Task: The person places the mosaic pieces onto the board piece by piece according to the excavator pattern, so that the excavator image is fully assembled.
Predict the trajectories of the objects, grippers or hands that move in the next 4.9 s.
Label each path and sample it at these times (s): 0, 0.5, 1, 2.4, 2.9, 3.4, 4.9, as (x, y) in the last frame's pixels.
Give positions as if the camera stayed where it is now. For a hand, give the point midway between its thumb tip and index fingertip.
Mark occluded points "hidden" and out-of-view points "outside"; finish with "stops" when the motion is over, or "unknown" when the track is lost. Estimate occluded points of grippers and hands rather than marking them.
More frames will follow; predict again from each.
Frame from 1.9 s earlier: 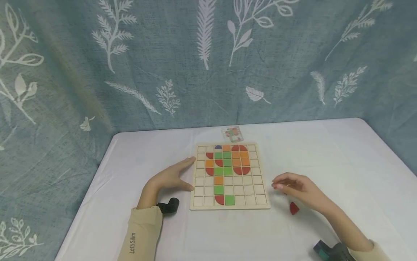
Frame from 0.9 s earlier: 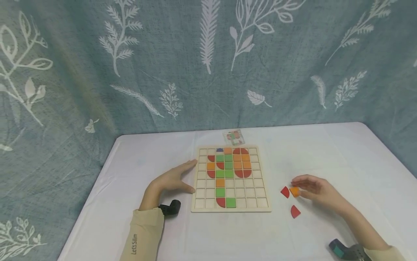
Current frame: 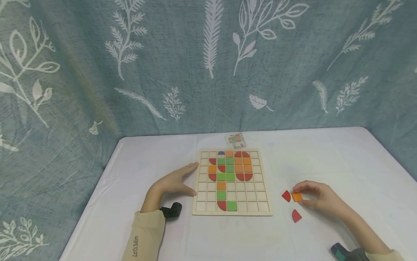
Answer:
orange square tile: (297, 196) (297, 196) (285, 192) (242, 207) stops
right hand: (285, 194) (285, 194) (273, 191) (230, 206) (231, 207) (241, 191) (272, 193)

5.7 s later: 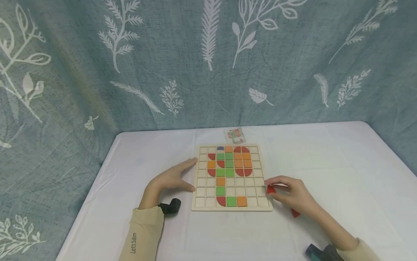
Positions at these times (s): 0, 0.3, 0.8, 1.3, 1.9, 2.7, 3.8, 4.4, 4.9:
red quarter-circle tile: (271, 190) (259, 189) (252, 191) stops
right hand: (257, 187) (245, 188) (238, 188) (238, 189) (252, 179) (283, 201) (280, 205) (279, 208) (276, 206)

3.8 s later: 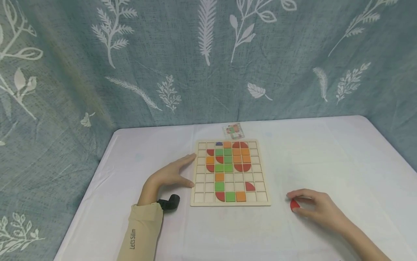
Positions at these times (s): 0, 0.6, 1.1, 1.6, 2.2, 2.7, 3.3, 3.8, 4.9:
red quarter-circle tile: (295, 205) (294, 206) (290, 203) (288, 202) (263, 195) (248, 196) (249, 195) (251, 194) (252, 196)
right hand: (279, 201) (278, 204) (275, 202) (273, 200) (252, 194) (236, 194) (237, 193) (242, 190) (244, 192)

